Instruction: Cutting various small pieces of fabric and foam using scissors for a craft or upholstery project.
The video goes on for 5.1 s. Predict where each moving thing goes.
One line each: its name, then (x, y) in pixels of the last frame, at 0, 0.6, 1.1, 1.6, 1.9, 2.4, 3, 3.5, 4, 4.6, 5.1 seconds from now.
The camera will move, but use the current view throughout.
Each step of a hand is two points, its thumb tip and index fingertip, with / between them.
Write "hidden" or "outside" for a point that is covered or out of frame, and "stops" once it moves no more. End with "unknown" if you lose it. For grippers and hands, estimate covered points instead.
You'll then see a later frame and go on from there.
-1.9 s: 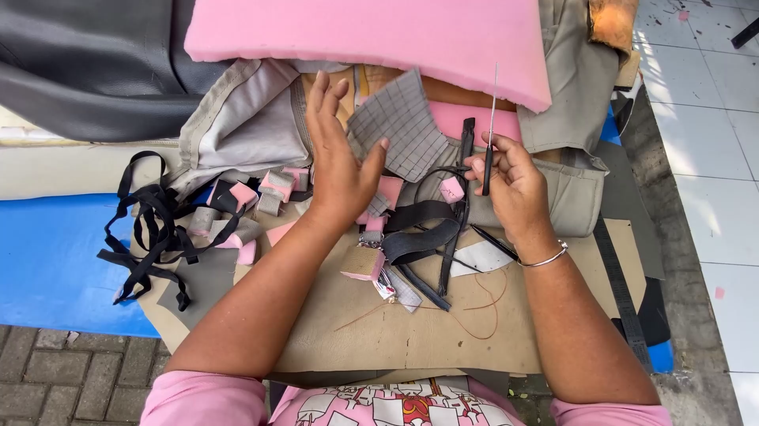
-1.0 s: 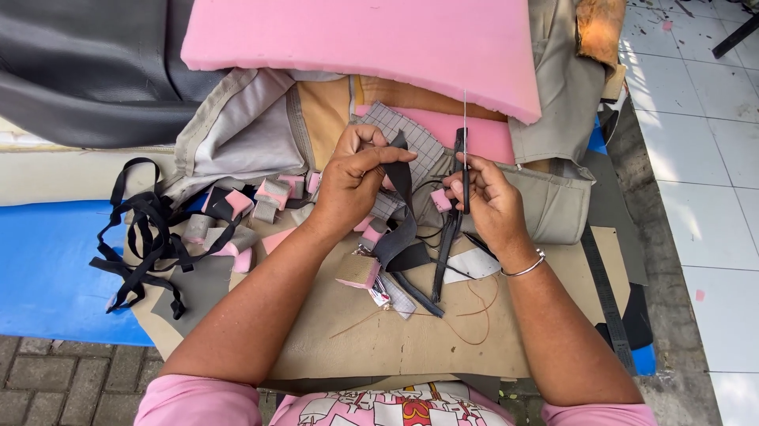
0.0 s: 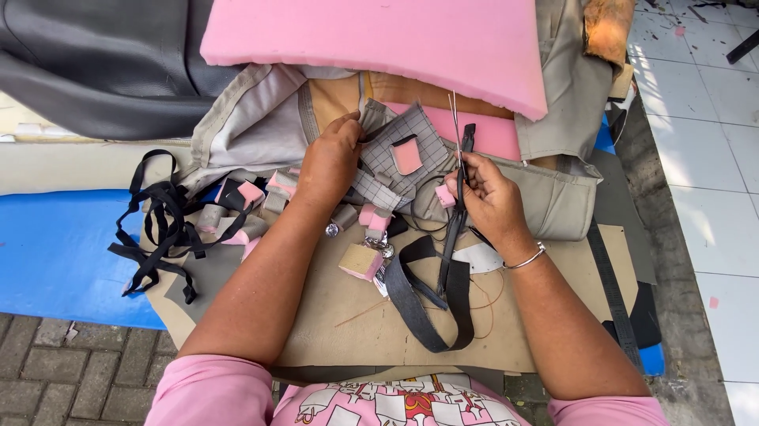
scissors with black and orange handles: (459, 156) (469, 158) (480, 154) (424, 182) (426, 177) (423, 182) (424, 170) (427, 152) (422, 145) (428, 158) (431, 160)
grey checked fabric piece: (401, 154) (416, 168) (412, 133) (365, 104) (377, 111) (382, 111) (400, 88) (401, 74) (402, 66) (398, 82) (399, 80)
left hand: (359, 145)/(357, 140) (390, 133)/(382, 123) (406, 162)/(403, 143) (390, 142)/(373, 115) (399, 149)/(379, 120) (408, 152)/(384, 122) (434, 141)/(414, 120) (420, 126)/(402, 114) (420, 115)/(405, 103) (418, 130)/(400, 121) (418, 130)/(404, 122)
right hand: (452, 179)/(459, 153) (449, 182)/(463, 146) (473, 168)/(467, 151) (427, 202)/(420, 190) (430, 201)/(420, 186) (425, 202)/(418, 189) (428, 193)/(417, 181) (429, 171)/(416, 161) (424, 165)/(413, 155) (432, 180)/(421, 169) (435, 182)/(423, 169)

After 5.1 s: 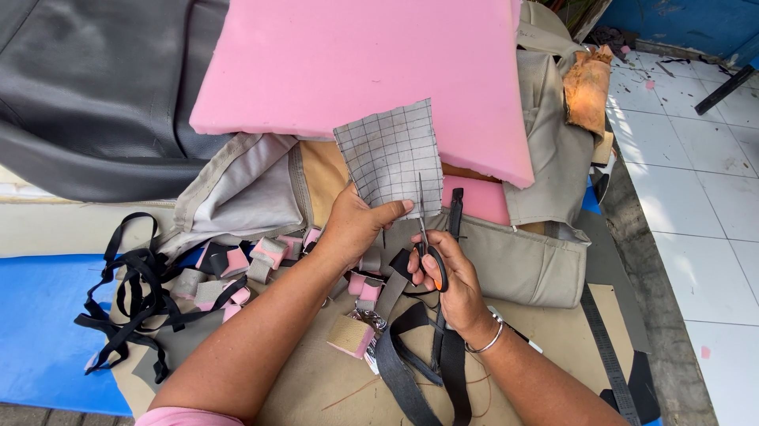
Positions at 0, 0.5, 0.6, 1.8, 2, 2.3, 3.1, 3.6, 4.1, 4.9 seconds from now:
grey checked fabric piece: (391, 160) (395, 163) (396, 163) (405, 175) (405, 171) (393, 189) (402, 171) (407, 178) stops
left hand: (410, 204)/(396, 195) (410, 206)/(397, 195) (413, 206)/(400, 195) (420, 221)/(409, 209) (422, 218)/(409, 202) (411, 193)/(389, 172) (419, 197)/(397, 170) (422, 209)/(393, 167) stops

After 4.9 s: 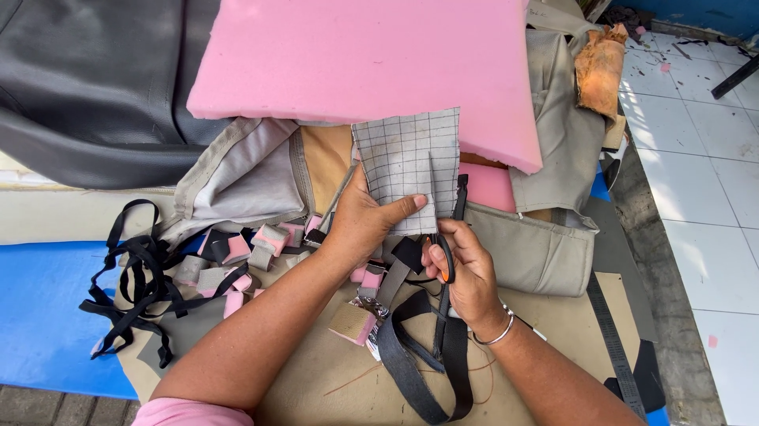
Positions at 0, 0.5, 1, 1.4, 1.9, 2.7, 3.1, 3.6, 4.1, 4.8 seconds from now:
grey checked fabric piece: (407, 169) (413, 175) (413, 175) (413, 178) (407, 185) (400, 185) (398, 181) (404, 185) (409, 188) (404, 191)
left hand: (421, 196)/(393, 155) (429, 205)/(402, 164) (432, 206)/(405, 165) (435, 209)/(406, 165) (422, 194)/(392, 164) (421, 190)/(390, 165) (419, 186)/(388, 163) (425, 191)/(396, 166) (427, 192)/(399, 167) (427, 193)/(401, 168)

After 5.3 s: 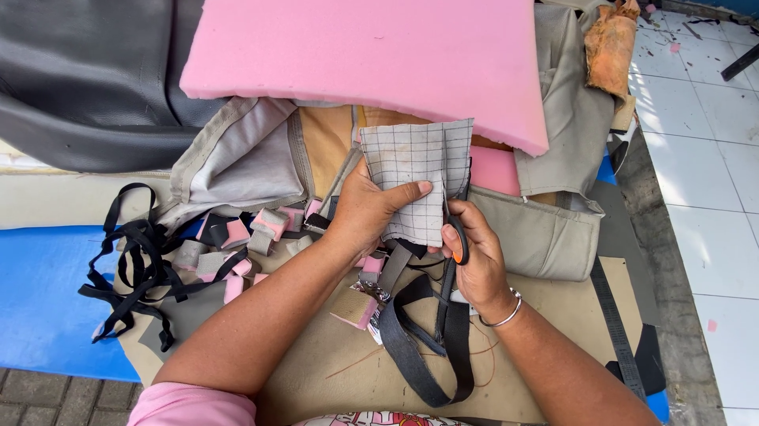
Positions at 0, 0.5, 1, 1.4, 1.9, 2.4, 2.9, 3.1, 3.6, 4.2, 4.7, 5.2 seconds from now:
grey checked fabric piece: (415, 178) (413, 174) (412, 184) (415, 187) (412, 188) (404, 193) (409, 194) (406, 191) (407, 196) (414, 203) stops
left hand: (432, 180)/(405, 158) (427, 168)/(398, 146) (429, 171)/(406, 161) (428, 174)/(406, 163) (429, 171)/(407, 160) (411, 174)/(403, 164) (414, 175)/(408, 171) (411, 173)/(407, 167) (419, 177)/(409, 168) (424, 186)/(414, 176) (425, 192)/(417, 181) (424, 194)/(416, 182)

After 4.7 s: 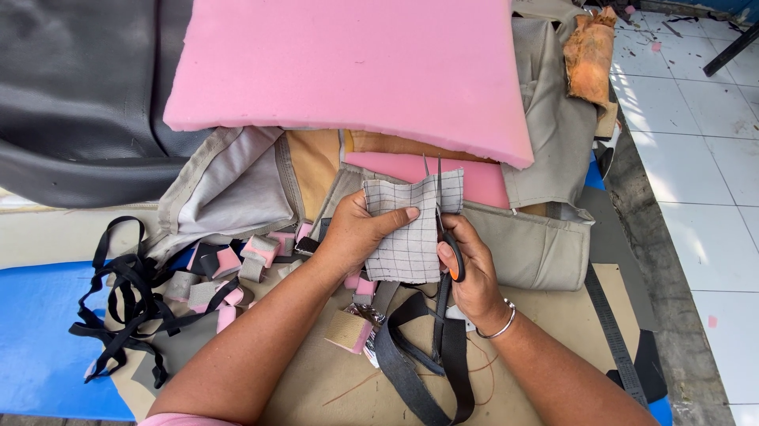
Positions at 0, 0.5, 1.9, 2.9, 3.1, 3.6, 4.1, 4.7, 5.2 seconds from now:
scissors with black and orange handles: (440, 221) (438, 220) (428, 230) (423, 228) (428, 230) (424, 227) (426, 225) (462, 205) (450, 212)
grey checked fabric piece: (408, 227) (405, 227) (404, 248) (405, 253) (404, 260) (404, 260) (403, 265) (408, 291) (408, 291)
narrow grey checked fabric strip: hidden hidden hidden hidden hidden hidden (428, 210) (436, 228) (392, 175)
left hand: (415, 213)/(407, 201) (414, 214)/(406, 202) (412, 207)/(413, 205) (409, 210)/(413, 208) (412, 215)/(416, 213) (414, 216)/(417, 212) (412, 218)/(416, 218) (432, 238)/(426, 216) (378, 179)/(375, 178)
right hand: (440, 245)/(431, 225) (438, 243)/(429, 224) (427, 249)/(416, 224) (426, 251)/(413, 231) (428, 253)/(412, 233) (427, 247)/(416, 229) (428, 253)/(420, 232) (455, 229)/(451, 205) (442, 238)/(441, 209)

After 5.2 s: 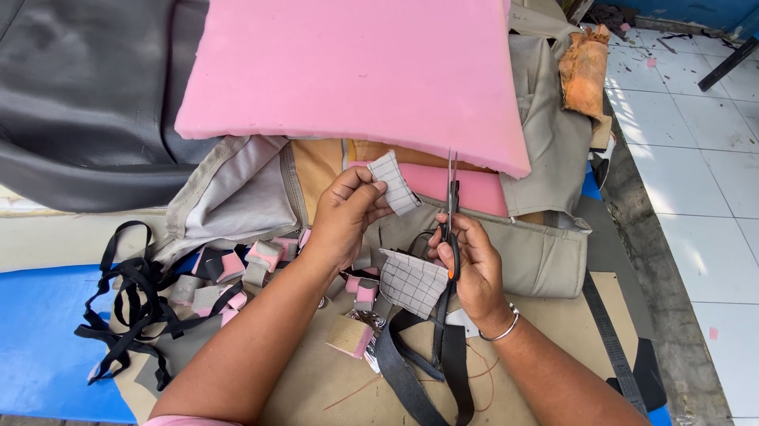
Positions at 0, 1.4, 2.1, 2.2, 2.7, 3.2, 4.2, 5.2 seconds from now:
scissors with black and orange handles: (449, 219) (427, 233) (432, 233) (433, 233) (431, 232) (424, 236) (429, 235) (440, 217)
narrow grey checked fabric strip: (394, 182) (414, 232) (418, 239) (420, 240) (419, 241) (411, 248) (417, 254) (412, 212)
left hand: (380, 186)/(377, 185) (407, 199)/(405, 195) (417, 208)/(417, 201) (419, 211)/(417, 204) (419, 212)/(418, 205) (412, 208)/(412, 207) (418, 216)/(420, 215) (389, 188)/(397, 185)
right hand: (442, 244)/(441, 216) (423, 253)/(421, 233) (430, 255)/(424, 236) (432, 255)/(424, 238) (430, 253)/(423, 237) (420, 258)/(418, 238) (428, 255)/(418, 237) (431, 239)/(428, 217)

